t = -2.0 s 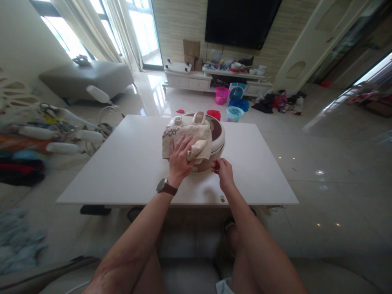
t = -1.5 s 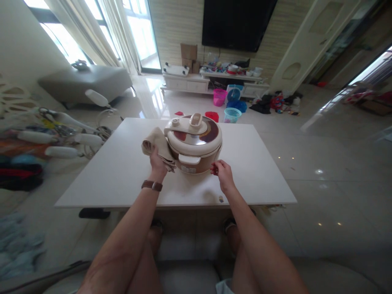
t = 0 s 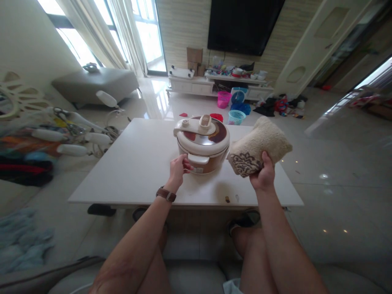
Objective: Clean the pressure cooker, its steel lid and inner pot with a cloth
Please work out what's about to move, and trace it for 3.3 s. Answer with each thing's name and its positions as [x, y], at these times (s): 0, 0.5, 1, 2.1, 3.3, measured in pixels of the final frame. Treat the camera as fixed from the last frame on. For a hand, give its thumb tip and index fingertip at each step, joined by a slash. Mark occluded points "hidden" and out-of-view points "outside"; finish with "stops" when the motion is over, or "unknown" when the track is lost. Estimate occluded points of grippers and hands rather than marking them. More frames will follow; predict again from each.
beige patterned cloth: [258, 148] [218, 139] [225, 149] stops
right hand: [263, 151]/[261, 146] [210, 153]/[210, 137] [214, 160]/[226, 147] stops

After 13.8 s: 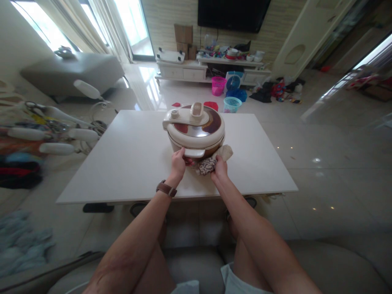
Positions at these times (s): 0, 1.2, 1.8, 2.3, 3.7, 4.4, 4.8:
beige patterned cloth: [214, 161] [214, 161] [214, 161] [214, 161] [221, 144] stops
right hand: [216, 155]/[217, 153] [216, 155]/[216, 153] [216, 155]/[217, 153] [216, 155]/[217, 153] [210, 152]/[216, 145] stops

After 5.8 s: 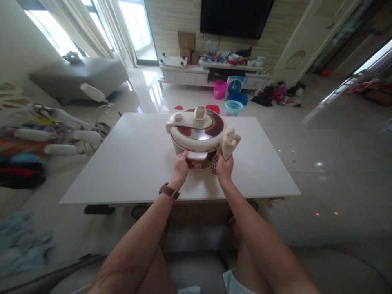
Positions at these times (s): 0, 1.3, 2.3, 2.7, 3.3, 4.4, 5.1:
beige patterned cloth: [228, 146] [227, 147] [228, 147] [227, 146] [227, 135] [221, 138] [224, 141]
cream and brown pressure cooker with lid: [198, 138] [198, 138] [198, 138] [198, 138] [198, 138] [195, 139] [189, 142]
left hand: [188, 147]/[190, 157] [188, 147]/[190, 157] [188, 148]/[191, 157] [188, 148]/[190, 157] [188, 148]/[191, 158] [203, 155]/[203, 163] [182, 157]/[183, 162]
right hand: [221, 150]/[223, 145] [220, 150]/[221, 145] [221, 152]/[222, 142] [221, 150]/[222, 145] [221, 148]/[228, 134] [219, 154]/[219, 137] [219, 149]/[224, 140]

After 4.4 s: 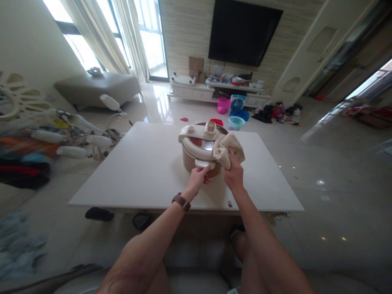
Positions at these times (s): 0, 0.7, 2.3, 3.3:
beige patterned cloth: [228, 149] [231, 153] [214, 180] [180, 151]
cream and brown pressure cooker with lid: [205, 149] [200, 152] [191, 146] hidden
left hand: [212, 165]/[210, 172] [192, 166]/[192, 170] [210, 174]/[211, 172] [189, 164]/[195, 144]
right hand: [226, 165]/[226, 149] [226, 159]/[230, 151] [221, 168]/[218, 167] unknown

